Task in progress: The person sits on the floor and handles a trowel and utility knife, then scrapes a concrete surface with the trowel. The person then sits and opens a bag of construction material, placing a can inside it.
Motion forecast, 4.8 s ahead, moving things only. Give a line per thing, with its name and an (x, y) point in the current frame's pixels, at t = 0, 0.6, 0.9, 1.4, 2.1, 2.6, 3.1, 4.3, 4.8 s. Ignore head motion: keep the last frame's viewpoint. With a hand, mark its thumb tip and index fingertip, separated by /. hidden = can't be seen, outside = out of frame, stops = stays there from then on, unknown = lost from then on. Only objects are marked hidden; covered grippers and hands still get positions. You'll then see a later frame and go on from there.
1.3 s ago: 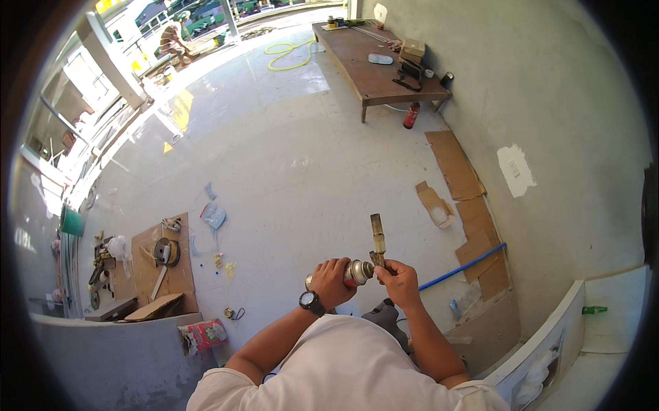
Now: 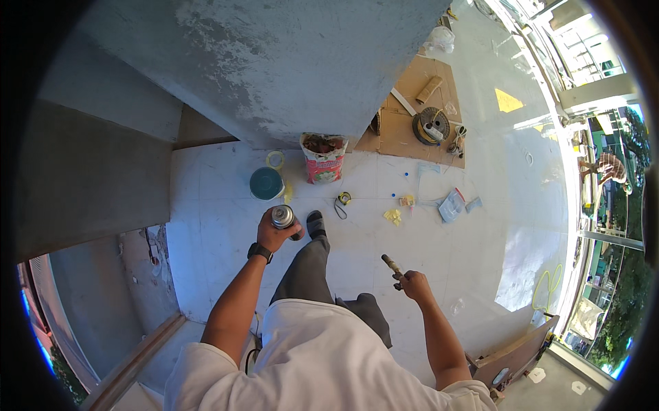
butane gas can: (285, 220) (315, 126) (320, 133) (316, 137) (307, 153) stops
metal blowtorch head: (394, 270) (375, 238) (378, 254) (381, 242) (352, 177) (335, 174) (331, 182) hidden hidden
red and white printed sack: (324, 159) (324, 159) (324, 159) (324, 159) (330, 175) (326, 172) (324, 171) (322, 174) (327, 163)
left hand: (297, 225)/(282, 209) (321, 154)/(307, 141) (324, 161)/(310, 147) (322, 159)/(307, 151) (318, 199)/(319, 197) (329, 201)/(333, 198) (329, 202)/(332, 198) (327, 204)/(330, 198) (312, 193)/(309, 185)
right hand: (401, 277)/(405, 280) (387, 243)/(389, 247) (389, 257)/(390, 261) (389, 247)/(392, 250) (361, 183)/(365, 187) (337, 165)/(341, 170) (327, 177)/(325, 179) (333, 181)/(333, 182) (339, 178)/(340, 175)

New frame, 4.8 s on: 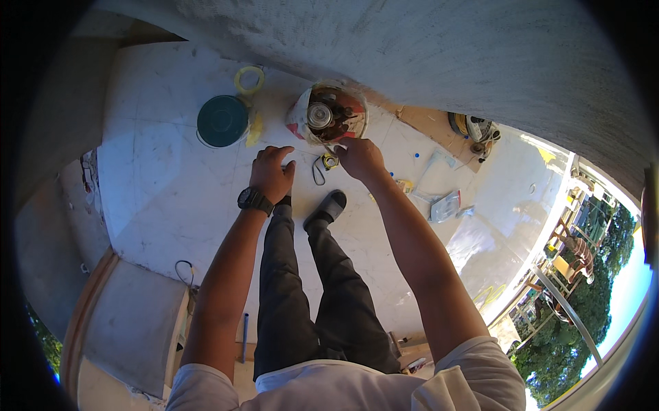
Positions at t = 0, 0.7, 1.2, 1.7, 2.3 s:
left hand: (291, 166)/(290, 151) (248, 298)/(240, 292) (307, 340)/(306, 335) (331, 340)/(337, 338) (316, 362)/(320, 357)
right hand: (340, 153)/(343, 146) (356, 251)/(356, 233) (365, 236)/(371, 231) (272, 283)/(270, 273) (219, 334)/(214, 326)

